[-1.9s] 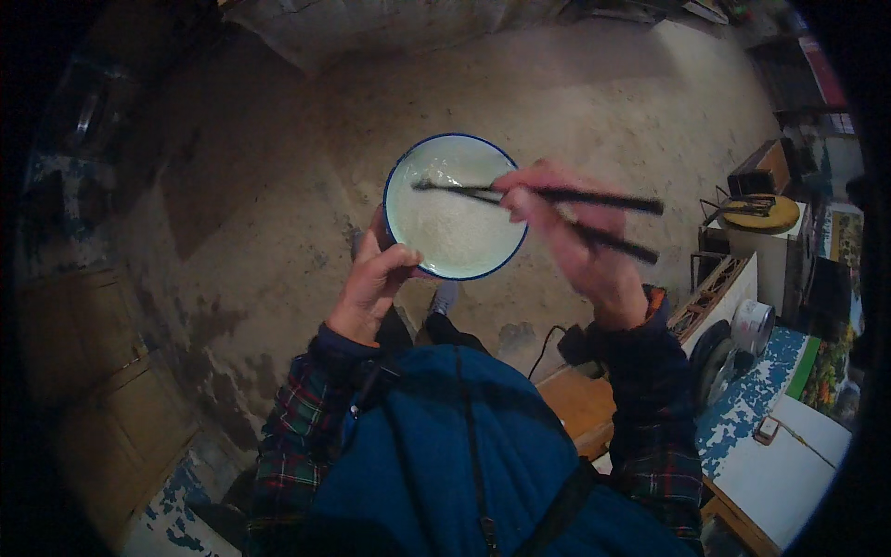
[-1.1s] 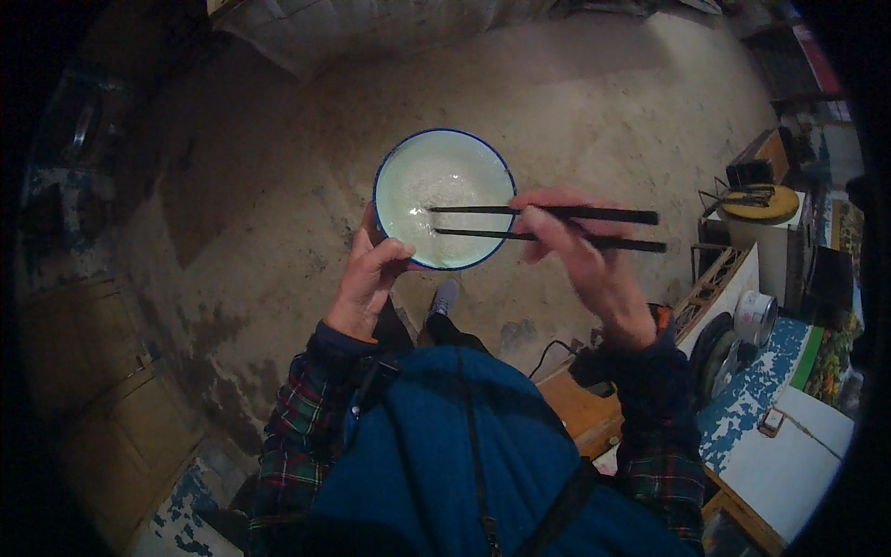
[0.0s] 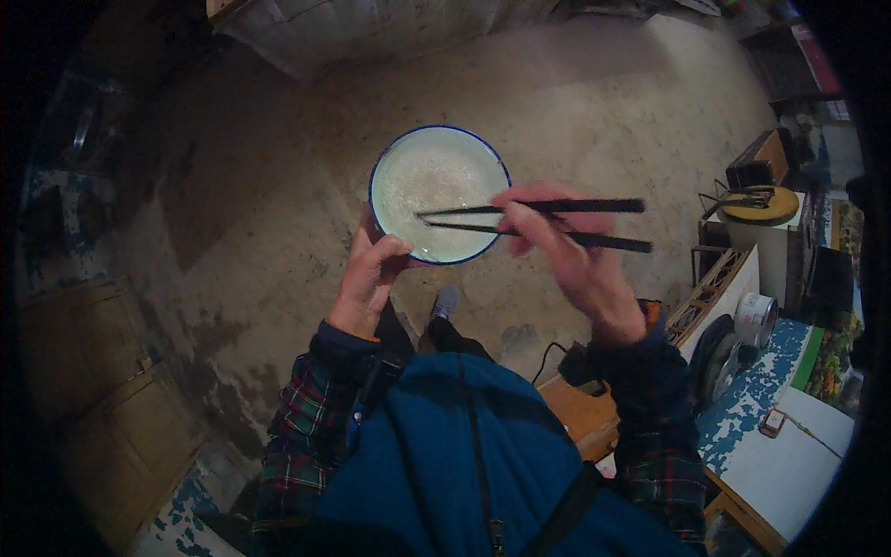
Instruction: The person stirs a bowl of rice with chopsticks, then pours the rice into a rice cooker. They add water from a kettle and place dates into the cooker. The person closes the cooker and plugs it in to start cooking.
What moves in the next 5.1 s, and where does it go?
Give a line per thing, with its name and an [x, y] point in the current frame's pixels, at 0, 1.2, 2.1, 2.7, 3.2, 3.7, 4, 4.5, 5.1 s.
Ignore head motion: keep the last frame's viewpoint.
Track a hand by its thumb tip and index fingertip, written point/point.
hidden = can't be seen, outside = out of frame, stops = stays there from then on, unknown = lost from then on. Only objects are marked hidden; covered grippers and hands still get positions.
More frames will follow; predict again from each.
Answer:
pair of black chopsticks: [536, 221] [545, 218] [569, 208] [603, 202] [614, 197] [543, 192] [541, 200] [554, 179] [603, 185]
left hand: [404, 245]/[389, 193] [414, 243]/[397, 194] [410, 233]/[393, 186] [407, 238]/[388, 191] [412, 239]/[393, 190] [418, 241]/[402, 188] [417, 238]/[401, 189] [412, 233]/[397, 184] [415, 228]/[399, 179]
right hand: [521, 207]/[506, 198] [528, 193]/[516, 185] [561, 190]/[549, 178] [592, 192]/[582, 178] [597, 178]/[587, 181] [526, 186]/[515, 175] [539, 184]/[526, 174] [542, 172]/[533, 161] [589, 173]/[579, 162]

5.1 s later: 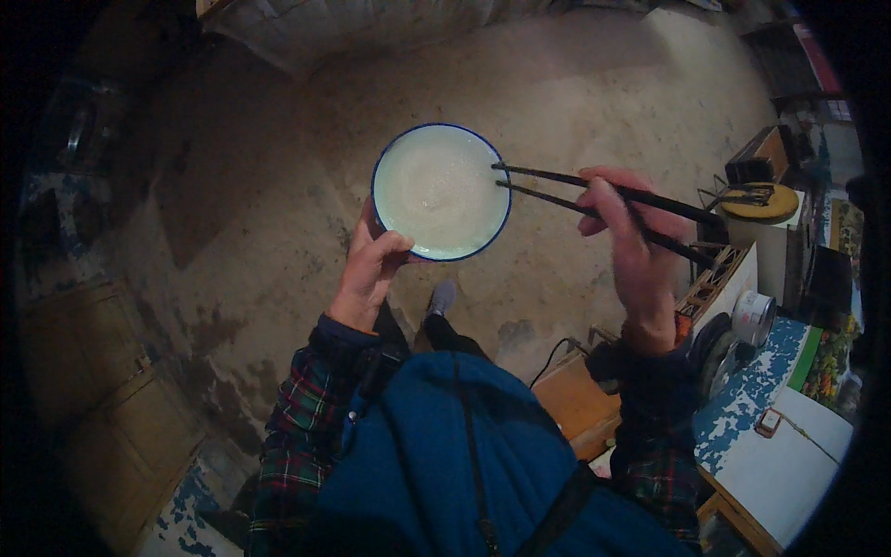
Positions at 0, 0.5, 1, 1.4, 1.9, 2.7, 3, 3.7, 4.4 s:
pair of black chopsticks: [606, 202] [579, 171] [602, 213] [570, 252] [550, 208] [541, 217] [581, 216] [537, 213] [560, 189]
right hand: [591, 189]/[581, 176] [563, 161]/[552, 152] [592, 192]/[581, 187] [563, 234]/[550, 221] [549, 190]/[536, 177] [525, 206]/[515, 192] [568, 193]/[557, 189] [529, 212]/[509, 197] [532, 170]/[520, 163]

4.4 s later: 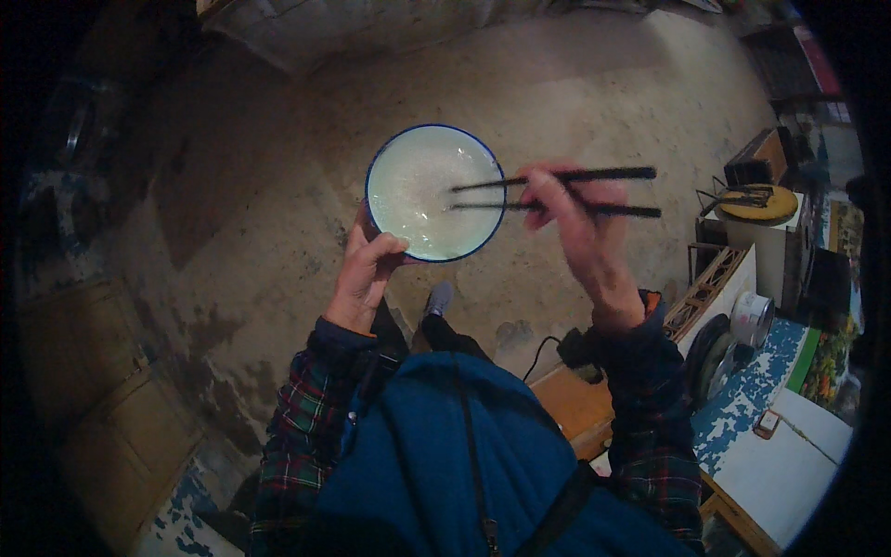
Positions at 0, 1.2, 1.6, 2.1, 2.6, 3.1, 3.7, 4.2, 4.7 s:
blue-rimmed enamel bowl of rice: [436, 192] [416, 197] [367, 189] [238, 163] [174, 171] [130, 187] [86, 218] [67, 219] [60, 199]
pair of black chopsticks: [554, 194] [522, 187] [422, 153] [209, 131] [145, 137] [95, 134] [50, 191] [42, 182] [69, 140]
left hand: [402, 241]/[385, 193] [385, 247]/[367, 201] [333, 238]/[321, 198] [214, 211]/[216, 182] [161, 215]/[166, 193] [124, 228]/[129, 220] [84, 248]/[89, 239] [64, 243]/[70, 237] [55, 219]/[61, 218]
right hand: [526, 176]/[515, 168] [501, 174]/[492, 164] [398, 153]/[391, 148] [196, 137]/[200, 135] [135, 144]/[142, 145] [87, 146]/[92, 146] [48, 193]/[52, 196] [38, 179]/[43, 181] [67, 121]/[68, 126]

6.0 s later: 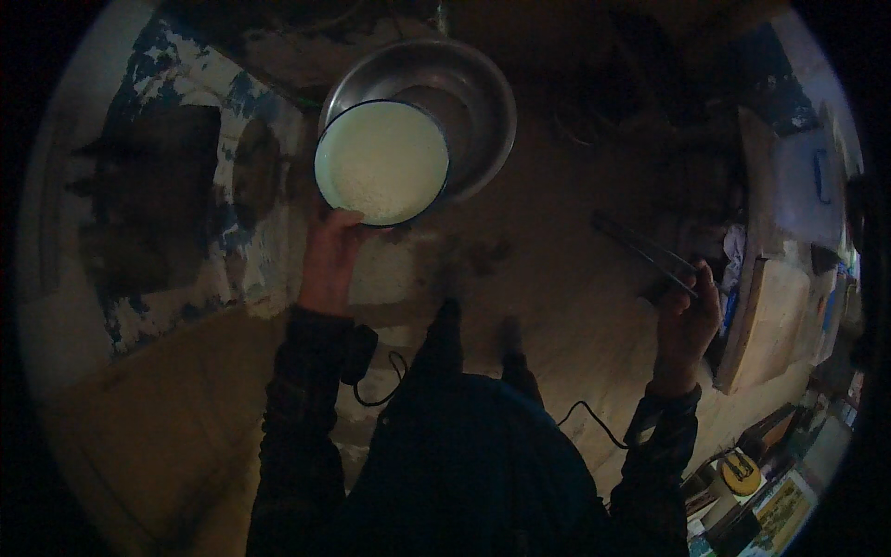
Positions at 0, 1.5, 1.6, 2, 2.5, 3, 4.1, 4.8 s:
blue-rimmed enamel bowl of rice: [381, 163] [367, 143] [367, 142] [363, 144] [367, 151] [365, 156] stops
pair of black chopsticks: [657, 258] [628, 239] [626, 236] [566, 177] [495, 154] [474, 154] [468, 159] [462, 159]
left hand: [356, 212]/[346, 170] [342, 179]/[337, 147] [342, 179]/[336, 146] [338, 178]/[333, 147] [340, 186]/[339, 156] [338, 189]/[336, 161] [343, 190]/[333, 164] [343, 188]/[326, 163]
right hand: [707, 278]/[699, 264] [682, 261]/[669, 245] [682, 258]/[668, 243] [633, 209]/[613, 189] [543, 176]/[531, 167] [518, 171]/[504, 164] [510, 176]/[496, 171] [504, 175]/[489, 171]

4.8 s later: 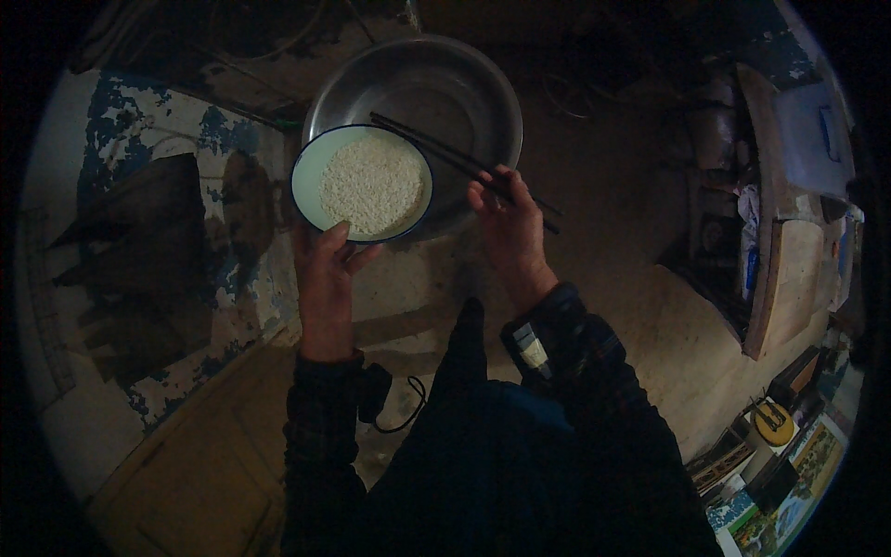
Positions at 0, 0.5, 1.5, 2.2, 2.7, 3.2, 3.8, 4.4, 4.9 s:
blue-rimmed enamel bowl of rice: [361, 184] [361, 181] [351, 179] [348, 182] [343, 186] [367, 177] [639, 306] [770, 358] [809, 328]
pair of black chopsticks: [466, 163] [463, 166] [454, 171] [450, 175] [448, 167] [495, 193] [704, 395] [757, 428] [797, 385]
left hand: [341, 226]/[316, 195] [334, 222]/[327, 197] [322, 214]/[317, 195] [318, 216]/[319, 199] [317, 237]/[323, 209] [333, 242]/[338, 223] [592, 367]/[585, 306] [774, 366]/[767, 331] [815, 323]/[809, 305]
right hand: [517, 174]/[498, 171] [512, 175]/[493, 173] [501, 178]/[480, 176] [495, 183]/[475, 181] [498, 174]/[480, 173] [579, 191]/[554, 187] [745, 412]/[740, 403] [769, 442]/[766, 435] [805, 404]/[804, 398]

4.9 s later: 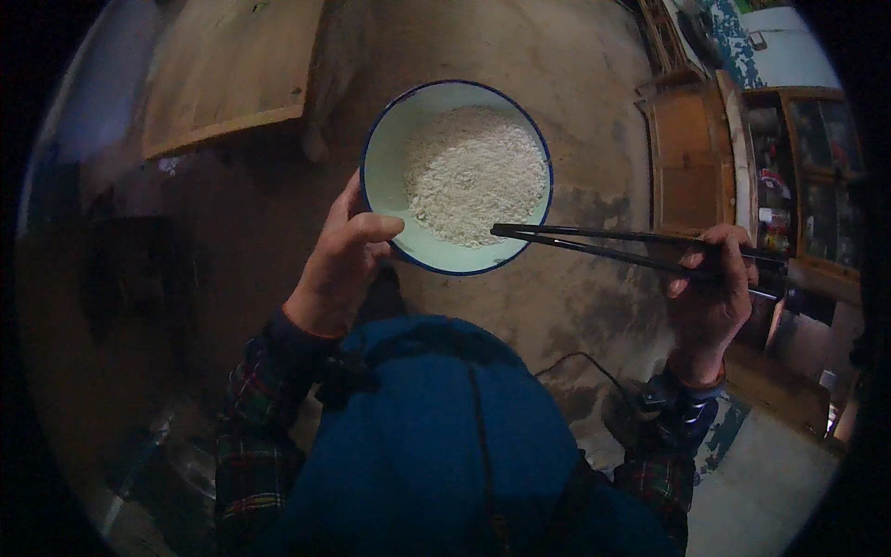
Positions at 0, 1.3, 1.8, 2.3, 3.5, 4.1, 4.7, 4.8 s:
blue-rimmed enamel bowl of rice: [455, 177] [424, 478] [427, 449] [462, 253] [541, 43] [585, 36] outside outside
pair of black chopsticks: [638, 251] [538, 465] [575, 468] [614, 317] hidden hidden [674, 191] [670, 156]
dark long-handled ladle: hidden hidden hidden [732, 244] [732, 244] [728, 251] [685, 128] [677, 100]
left hand: [390, 220]/[397, 162] [402, 500]/[399, 474] [402, 475]/[403, 448] [434, 285]/[435, 261] [531, 55]/[521, 44] [569, 36]/[567, 34] outside outside
right hand: [731, 240]/[708, 238] [556, 470]/[553, 464] [594, 467]/[589, 464] [632, 310]/[626, 308] [739, 300]/[736, 306] [708, 292]/[705, 292] [681, 185]/[679, 189] [676, 149]/[674, 155]

